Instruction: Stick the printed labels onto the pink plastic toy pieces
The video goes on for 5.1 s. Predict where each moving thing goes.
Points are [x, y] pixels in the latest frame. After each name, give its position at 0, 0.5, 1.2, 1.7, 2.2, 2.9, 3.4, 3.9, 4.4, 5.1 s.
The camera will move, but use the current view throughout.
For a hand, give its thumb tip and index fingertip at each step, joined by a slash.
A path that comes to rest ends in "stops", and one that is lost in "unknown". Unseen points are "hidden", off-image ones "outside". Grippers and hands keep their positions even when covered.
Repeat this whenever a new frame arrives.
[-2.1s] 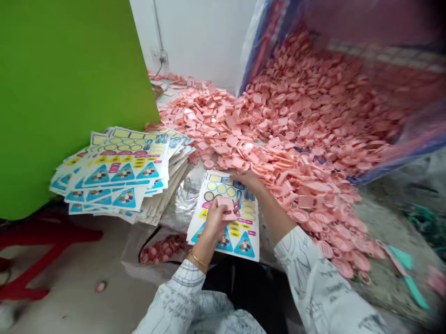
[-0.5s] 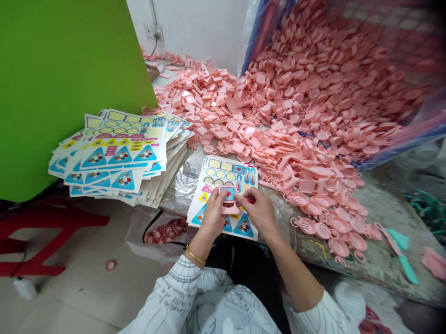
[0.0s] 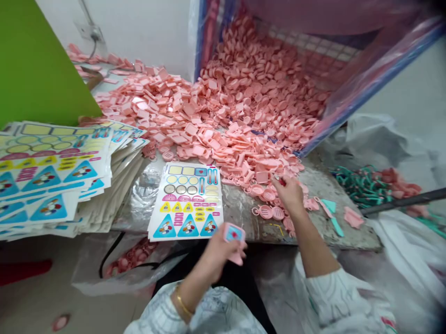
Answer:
pink square plastic toy piece: hidden hidden [190, 191] [193, 191] [193, 191] [199, 203] [201, 211] [202, 211] [202, 212] [230, 234]
blue heart sticker: [201, 172] [201, 172] [201, 172] [201, 172] [202, 173] [202, 193] [199, 205] [199, 205] [200, 206] [233, 229]
small red hand tool: [280, 180] hidden hidden hidden hidden [225, 191] [224, 206] [223, 206] [222, 208] [288, 245]
right hand: [267, 178]/[270, 183] [269, 176]/[269, 170] [213, 176]/[210, 178] [211, 176]/[209, 177] [203, 174]/[212, 174] [212, 190]/[222, 197] [209, 203]/[218, 211] [209, 203]/[218, 212] [210, 205]/[219, 213] [280, 240]/[276, 235]

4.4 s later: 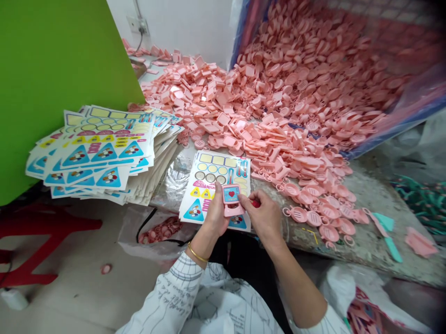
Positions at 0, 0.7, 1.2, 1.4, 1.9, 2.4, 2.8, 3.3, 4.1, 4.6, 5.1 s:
pink square plastic toy piece: [232, 200] [260, 228] hidden hidden hidden hidden hidden hidden hidden hidden hidden
blue heart sticker: [231, 194] [265, 222] hidden hidden hidden hidden hidden hidden hidden hidden hidden
pink round plastic toy piece: hidden hidden hidden hidden hidden [223, 215] [194, 193] [195, 194] [194, 202] [204, 215] [205, 216]
round yellow sticker: hidden hidden hidden hidden hidden hidden hidden hidden [205, 191] [206, 214] [205, 216]
small red hand tool: [254, 199] [329, 252] [378, 268] [305, 207] [295, 177] hidden hidden hidden [226, 185] [228, 204] [226, 206]
left hand: [219, 180]/[236, 184] [270, 225]/[264, 220] [394, 327]/[385, 323] [298, 268]/[293, 266] [244, 234]/[244, 226] [228, 212]/[227, 207] [196, 191]/[193, 194] [197, 192]/[194, 192] [201, 199]/[200, 196] [191, 200]/[209, 205] [193, 202]/[209, 206]
right hand: [241, 194]/[248, 204] [319, 245]/[314, 238] [360, 257]/[350, 246] [301, 203]/[295, 195] [280, 175]/[285, 182] [233, 205]/[228, 206] [211, 176]/[210, 176] [210, 178]/[208, 179] [210, 188]/[222, 190] [211, 212]/[223, 211] [210, 211]/[222, 212]

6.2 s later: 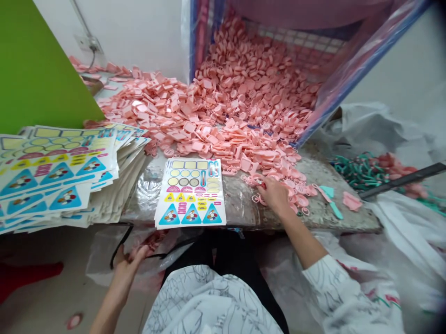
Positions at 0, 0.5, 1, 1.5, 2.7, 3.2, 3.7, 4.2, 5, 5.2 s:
pink round plastic toy piece: [256, 181] [220, 199] [174, 199] [176, 200] [176, 200] [175, 200] [180, 203] [180, 204] [120, 252] hidden
round yellow sticker: hidden hidden hidden hidden hidden [184, 189] [181, 202] [181, 204] [121, 252] hidden
small red hand tool: [263, 186] [232, 192] hidden hidden hidden [201, 181] [199, 191] [199, 193] [268, 200] [270, 206]
right hand: [258, 186]/[257, 179] [228, 196]/[230, 202] [194, 180]/[192, 181] [192, 183]/[192, 185] [187, 181]/[194, 184] [188, 187]/[198, 188] [186, 198]/[195, 198] [186, 201]/[194, 200] [257, 198]/[257, 196] [267, 204]/[266, 201]

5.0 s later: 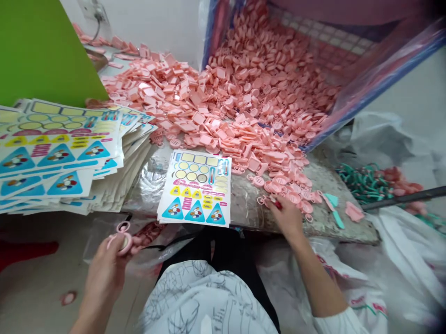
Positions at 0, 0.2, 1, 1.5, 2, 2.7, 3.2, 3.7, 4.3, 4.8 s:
round yellow sticker: hidden hidden hidden hidden hidden [203, 190] [196, 201] [194, 202] [192, 206] hidden
pink round plastic toy piece: [270, 201] [271, 202] [198, 190] [196, 190] [196, 190] [194, 194] [195, 201] [196, 202] [194, 206] [142, 233]
small red hand tool: [276, 203] [276, 208] hidden hidden hidden [225, 183] [220, 192] [219, 194] [214, 199] [220, 211]
left hand: [134, 230]/[132, 235] [144, 238]/[134, 236] [203, 189]/[197, 190] [201, 190]/[196, 190] [201, 192]/[199, 188] [192, 189]/[195, 184] [190, 193]/[196, 189] [191, 195]/[195, 191] [193, 198]/[195, 194] [150, 224]/[147, 222]
right hand: [265, 200]/[265, 197] [273, 206]/[272, 203] [219, 180]/[215, 181] [214, 177]/[212, 180] [208, 179]/[213, 181] [211, 184]/[220, 189] [205, 195]/[213, 198] [204, 197]/[212, 199] [203, 198]/[211, 199] [210, 210]/[212, 206]

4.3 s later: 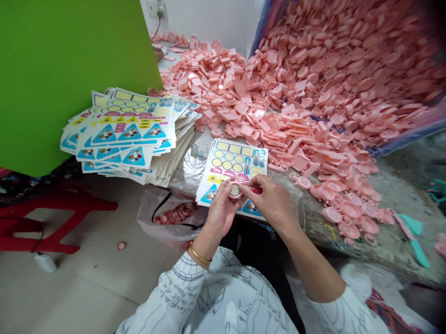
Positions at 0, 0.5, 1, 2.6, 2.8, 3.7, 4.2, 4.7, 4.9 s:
pink round plastic toy piece: [235, 191] [184, 206] hidden hidden hidden hidden hidden hidden hidden
printed sticker sheet: [234, 178] [234, 178] [234, 178] [129, 113] [136, 113] stops
pink square plastic toy piece: hidden hidden hidden hidden [313, 158] [220, 164] stops
small red hand tool: [255, 188] [259, 203] [302, 164] hidden [331, 160] hidden hidden hidden hidden
left hand: [234, 183]/[236, 180] [192, 200]/[188, 198] [199, 204]/[195, 196] [110, 82]/[83, 65] [161, 115]/[157, 106] [224, 159]/[221, 155] stops
right hand: [243, 185]/[251, 188] [248, 199]/[250, 196] [293, 161]/[294, 162] [312, 161]/[311, 158] [325, 161]/[323, 160] [234, 146]/[232, 146] [233, 150]/[230, 151] stops

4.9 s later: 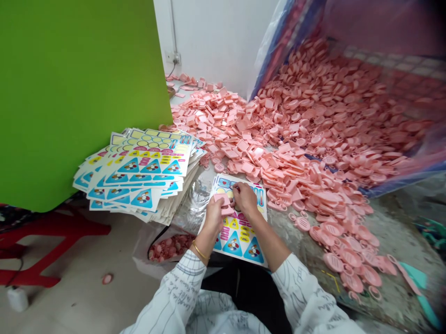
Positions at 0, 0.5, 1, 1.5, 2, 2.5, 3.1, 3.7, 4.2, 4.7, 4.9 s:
pink square plastic toy piece: [223, 204] [224, 204] [227, 213] [229, 215] [231, 216] [227, 218] hidden hidden hidden hidden hidden
blue heart sticker: [224, 183] [240, 152] [228, 205] [229, 208] [231, 209] [227, 212] hidden hidden hidden hidden hidden
pink square plastic toy piece: hidden hidden hidden hidden hidden hidden hidden hidden [294, 230] [234, 201] [231, 200]
small red hand tool: hidden hidden [250, 208] [251, 211] [252, 212] [246, 222] outside hidden hidden hidden hidden
left hand: [227, 199]/[225, 195] [227, 199]/[225, 195] [213, 195]/[230, 198] [215, 197]/[232, 200] [217, 197]/[232, 202] [230, 206]/[227, 205] unknown
right hand: [235, 188]/[233, 188] [242, 160]/[244, 170] [238, 205]/[243, 212] [237, 208]/[244, 215] [238, 210]/[245, 217] [240, 220]/[243, 221] [373, 322]/[362, 315] [344, 222]/[350, 215] [307, 241]/[305, 249] [257, 191]/[253, 193] [248, 188]/[247, 187]

